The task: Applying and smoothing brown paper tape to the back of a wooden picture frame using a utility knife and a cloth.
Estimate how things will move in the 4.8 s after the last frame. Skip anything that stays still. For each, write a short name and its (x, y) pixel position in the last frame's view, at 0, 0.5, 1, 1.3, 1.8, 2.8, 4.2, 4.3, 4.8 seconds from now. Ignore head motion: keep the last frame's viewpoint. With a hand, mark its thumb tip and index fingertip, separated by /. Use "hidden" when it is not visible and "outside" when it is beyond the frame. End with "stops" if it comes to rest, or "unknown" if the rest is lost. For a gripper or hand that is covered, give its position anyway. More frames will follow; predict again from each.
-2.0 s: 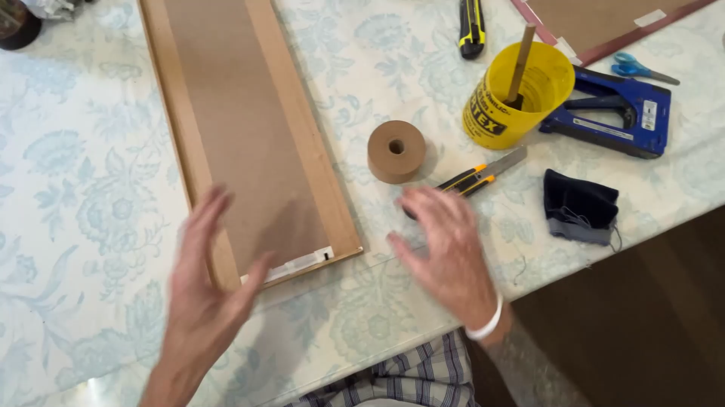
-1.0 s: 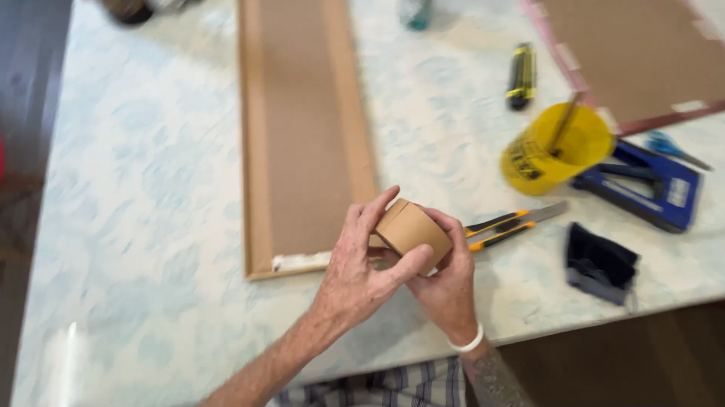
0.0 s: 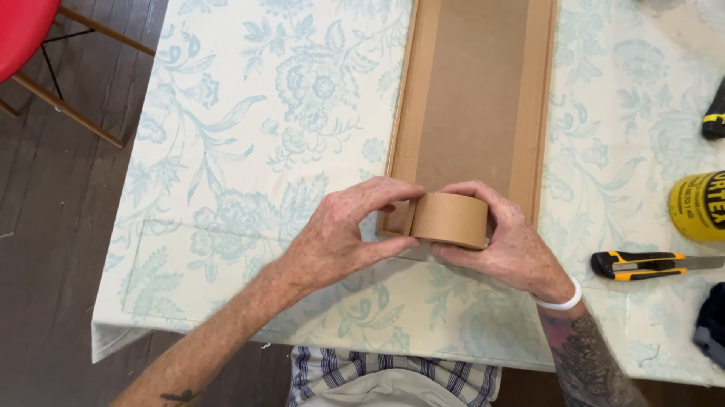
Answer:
roll of brown paper tape: (451, 219) (455, 220) (459, 221) (460, 219) (462, 221) (464, 224) (619, 253) (614, 252) (592, 251)
left hand: (415, 242)/(425, 187) (378, 232)/(381, 217) (383, 233)/(382, 217) (382, 226)/(380, 212) (385, 222)/(381, 211) (381, 227)/(378, 223) (387, 234)/(388, 225) (383, 235)/(385, 223) (396, 229)/(393, 222)
right hand: (437, 257)/(440, 193) (447, 255)/(449, 196) (448, 258)/(453, 198) (446, 253)/(457, 201) (446, 255)/(457, 201) (448, 257)/(457, 203) (587, 282)/(593, 235) (584, 281)/(591, 235) (579, 277)/(577, 233)

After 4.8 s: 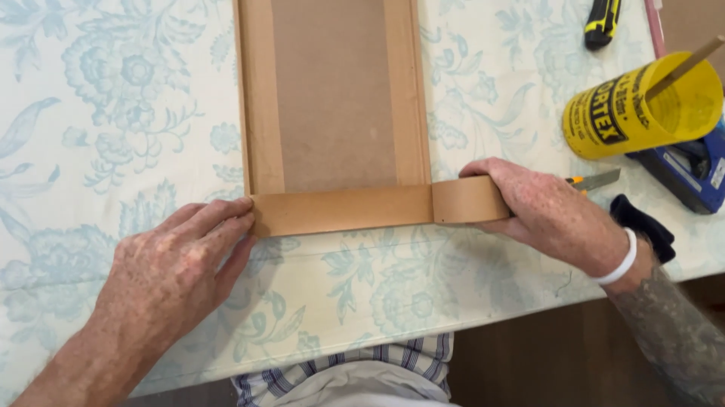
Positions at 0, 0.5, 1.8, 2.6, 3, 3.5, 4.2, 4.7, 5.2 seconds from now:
roll of brown paper tape: (469, 200) (461, 203) (487, 200) (534, 204) stops
left hand: (250, 228)/(247, 220) (246, 230)/(244, 216) (427, 222)/(420, 212) (514, 323)/(516, 317) (562, 276)/(551, 222) (540, 232)/(519, 204) (537, 227)/(520, 210) (531, 230)/(515, 212) (540, 240)/(526, 219)
right hand: (474, 226)/(464, 180) (474, 221)/(460, 168) (499, 208)/(505, 165) (593, 268)/(589, 242) (564, 266)/(567, 237) (569, 227)/(553, 210) (552, 237)/(562, 206) (552, 236)/(558, 210) (555, 238)/(558, 224)

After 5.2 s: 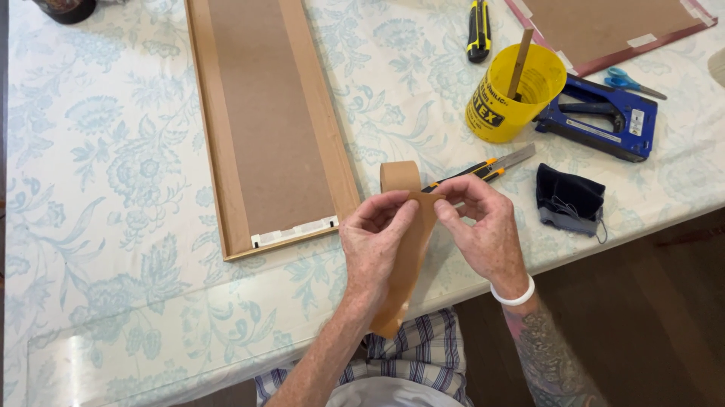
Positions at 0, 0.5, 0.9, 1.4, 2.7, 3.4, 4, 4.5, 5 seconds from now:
orange and black utility knife: (476, 173) (476, 173) (476, 173) (476, 173) (460, 185) (588, 176) (548, 193) (513, 183) (514, 184)
left hand: (418, 204)/(407, 192) (424, 213)/(418, 206) (417, 209)/(413, 202) (417, 213)/(413, 212) (397, 215)/(399, 200) (395, 195)/(394, 187) (401, 198)/(399, 182) (428, 212)/(417, 193) (433, 216)/(422, 204)
right hand: (436, 202)/(436, 190) (441, 212)/(438, 204) (436, 204)/(435, 199) (428, 209)/(424, 205) (485, 199)/(456, 171) (556, 178)/(562, 164) (517, 190)/(521, 185) (477, 189)/(486, 176) (480, 187)/(487, 176)

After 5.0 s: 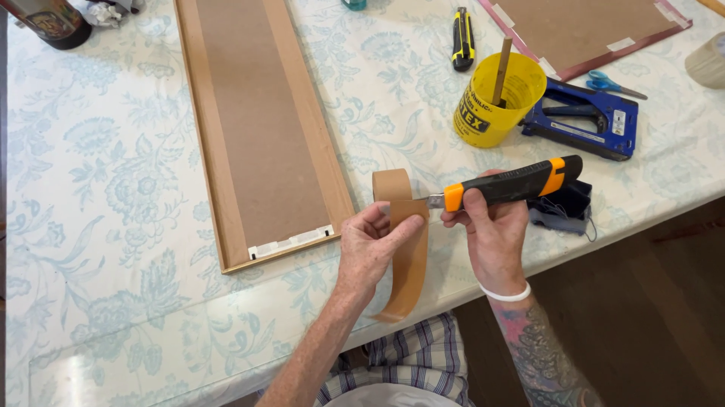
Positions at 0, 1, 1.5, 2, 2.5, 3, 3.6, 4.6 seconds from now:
roll of brown paper tape: (392, 187) (392, 187) (395, 194) (377, 154) (372, 145) stops
strip of brown paper tape: hidden (375, 173) (356, 181) (365, 295) (339, 274) (382, 296) (407, 284) (410, 269)
orange and black utility knife: (501, 187) (465, 172) (482, 188) stops
left hand: (425, 220)/(414, 208) (388, 159)/(370, 129) (384, 159)/(368, 170) (360, 236)/(354, 235) (323, 224)/(337, 222) (347, 236)/(368, 218) (369, 231)/(373, 215) (379, 343)/(368, 355)
right hand: (470, 190)/(476, 179) (466, 194)/(468, 155) (403, 195)/(392, 141) (381, 141)/(375, 128) (372, 182)/(365, 172) (378, 248)/(360, 223) (417, 292)/(425, 281) (462, 195)/(456, 181)

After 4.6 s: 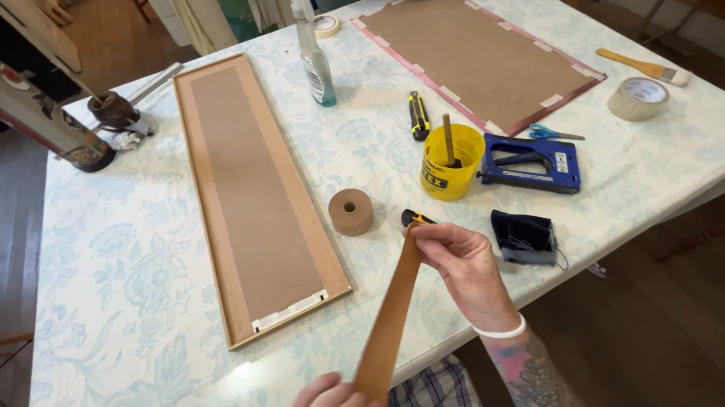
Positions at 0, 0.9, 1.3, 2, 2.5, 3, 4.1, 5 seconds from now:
strip of brown paper tape: (390, 317) (408, 316) (366, 306) (341, 352) (324, 353) (298, 365) (286, 360) (291, 406)
black foam brush with wooden handle: (449, 142) (449, 142) (449, 142) (449, 142) (453, 143) (453, 140) (456, 144) (488, 201)
left hand: (373, 394)/outside (365, 278)/(364, 271) (282, 297)/(283, 290) (271, 383)/(275, 366) (265, 386)/(259, 375) (337, 368)/(332, 349) (465, 178)/(414, 133) (287, 321)/(283, 296)
right hand: (421, 244)/(413, 233) (399, 323)/(405, 306) (453, 322)/(455, 312) (458, 138)/(464, 134) (444, 141)/(454, 139) (445, 135)/(459, 139) (464, 135)/(469, 135) (518, 222)/(514, 216)

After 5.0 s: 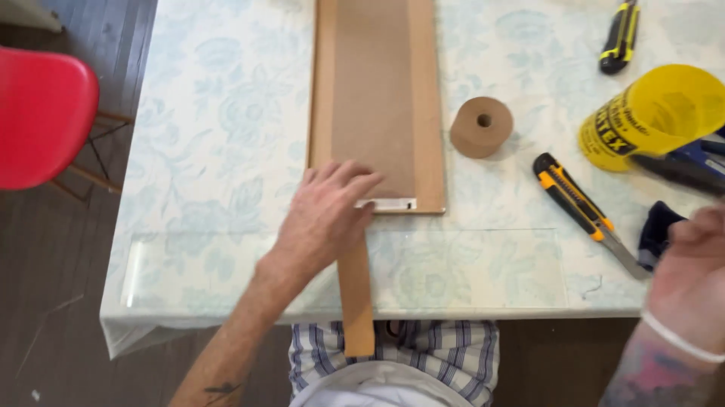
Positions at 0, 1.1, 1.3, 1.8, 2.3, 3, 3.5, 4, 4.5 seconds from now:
strip of brown paper tape: (356, 285) (357, 268) (359, 266) (360, 265) (362, 267) (359, 267) (357, 266) (364, 268) (364, 267)
black foam brush with wooden handle: (702, 184) (327, 268) (325, 264) (336, 268) (440, 265) (369, 274) (339, 269) (456, 266) (417, 268)
left hand: (383, 208)/(389, 181) (302, 267)/(296, 263) (298, 271)/(298, 267) (300, 269)/(300, 264) (303, 270)/(304, 264) (301, 269)/(300, 265) (300, 269)/(299, 265) (303, 270)/(301, 267) (307, 270)/(303, 263)
right hand: outside (377, 267)/(377, 258) (376, 261)/(375, 253) (372, 268)/(377, 258) (474, 265)/(481, 258) (406, 278)/(409, 268) (374, 272)/(376, 263) (501, 260)/(502, 262) (439, 273)/(441, 266)

